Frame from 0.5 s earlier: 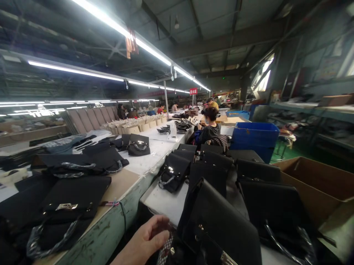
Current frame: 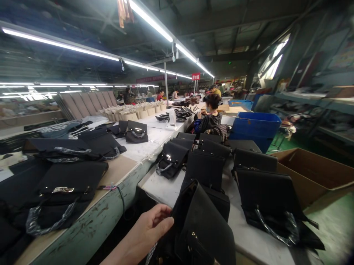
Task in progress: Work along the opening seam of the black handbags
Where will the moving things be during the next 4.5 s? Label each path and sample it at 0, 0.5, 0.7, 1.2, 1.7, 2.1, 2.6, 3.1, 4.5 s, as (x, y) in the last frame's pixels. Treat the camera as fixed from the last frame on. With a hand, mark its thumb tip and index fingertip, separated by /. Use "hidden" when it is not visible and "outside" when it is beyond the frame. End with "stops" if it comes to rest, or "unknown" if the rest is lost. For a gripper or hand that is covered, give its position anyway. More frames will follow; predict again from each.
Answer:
black leather handbag: (199, 230) (163, 229) (153, 233) (164, 239) (176, 238) (170, 233) (169, 227) (165, 231) (151, 245)
left hand: (174, 217)/(177, 215) (156, 213)/(158, 214) (150, 216)/(149, 213) (150, 232)/(153, 231) (157, 242)/(160, 243) (149, 237)/(148, 238) (152, 236)/(153, 240) (145, 242)/(147, 243) (116, 257)/outside

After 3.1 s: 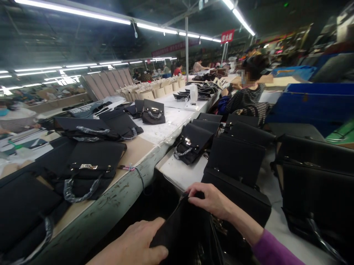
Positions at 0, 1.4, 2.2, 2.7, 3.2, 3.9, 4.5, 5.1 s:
black leather handbag: (189, 237) (172, 249) (175, 254) (176, 248) (180, 248) (180, 250) (187, 241) (193, 237)
left hand: (166, 250)/(167, 251) (134, 255)/outside (143, 260)/outside (144, 254)/(129, 261) (144, 245)/(140, 263) (142, 255)/(141, 251) (169, 234)/(164, 236) (172, 222)/(166, 234)
right hand: (191, 200)/(191, 202) (187, 200)/(190, 205) (191, 202)/(194, 204) (191, 201)/(195, 204) (194, 201)/(197, 204) (196, 204)/(199, 208) (200, 200)/(202, 206) (203, 201)/(205, 208)

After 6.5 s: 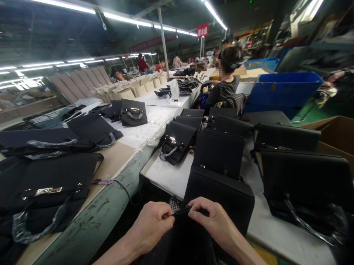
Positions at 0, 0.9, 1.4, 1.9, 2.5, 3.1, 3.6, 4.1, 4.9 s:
black leather handbag: (184, 243) (185, 241) (175, 252) outside outside outside outside outside (191, 255)
left hand: (171, 217)/(168, 227) (183, 217)/(184, 216) (179, 214)/(174, 221) (145, 256)/outside outside (162, 237)/(153, 262) (148, 262)/outside outside (201, 226)/(205, 223)
right hand: (192, 211)/(192, 218) (191, 211)/(187, 205) (185, 209)/(181, 211) (186, 212)/(184, 211) (186, 217)/(184, 215) (190, 216)/(184, 218) (193, 218)/(188, 220) (193, 220)/(189, 222) unknown

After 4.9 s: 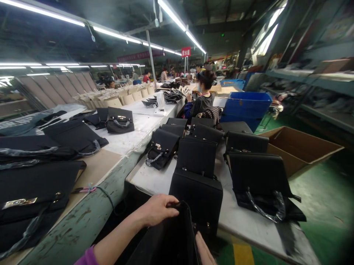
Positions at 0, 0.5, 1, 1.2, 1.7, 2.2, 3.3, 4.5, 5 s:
black leather handbag: (169, 239) (168, 246) (181, 250) (179, 251) (195, 257) (195, 253) (185, 253) (171, 245) (170, 246)
left hand: (177, 214)/(181, 213) (158, 220)/(168, 220) (166, 235)/(178, 213) (174, 238)/(180, 222) (190, 228)/(185, 228) (189, 222)/(183, 223) (185, 225)/(180, 224) (173, 219)/(172, 222) (174, 219)/(173, 222)

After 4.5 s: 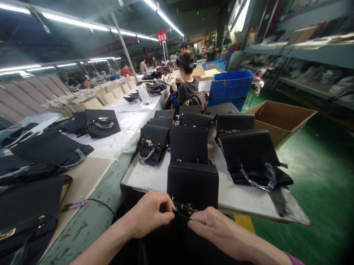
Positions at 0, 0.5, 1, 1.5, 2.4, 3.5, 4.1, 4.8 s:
black leather handbag: (173, 243) (171, 244) (167, 243) (162, 240) (162, 241) (158, 235) (160, 233) (162, 224)
left hand: (172, 215)/(171, 219) (172, 215)/(171, 218) (169, 217)/(169, 207) (158, 221)/(162, 215) (159, 220)/(160, 218) (148, 216)/(148, 215) (151, 214)/(150, 214) (155, 207)/(157, 202)
right hand: (191, 223)/(207, 231) (191, 226)/(208, 236) (176, 217)/(184, 224) (175, 218)/(174, 230) (166, 220)/(181, 224) (168, 213)/(169, 224) (166, 210)/(177, 216) (172, 210)/(180, 213)

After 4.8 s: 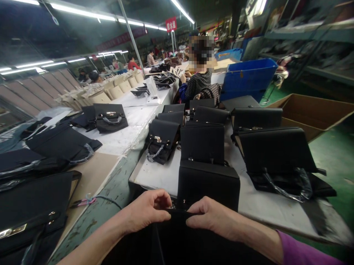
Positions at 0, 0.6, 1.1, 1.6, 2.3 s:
black leather handbag: (178, 241) (185, 244) (189, 248) (187, 252) outside
left hand: (169, 218)/(170, 211) (178, 212)/(180, 215) (177, 214)/(179, 218) (178, 216)/(178, 223) (185, 236)/(185, 229)
right hand: (190, 224)/(200, 229) (194, 227)/(203, 232) (190, 223)/(192, 235) (190, 225)/(200, 239) (196, 240)/(199, 254)

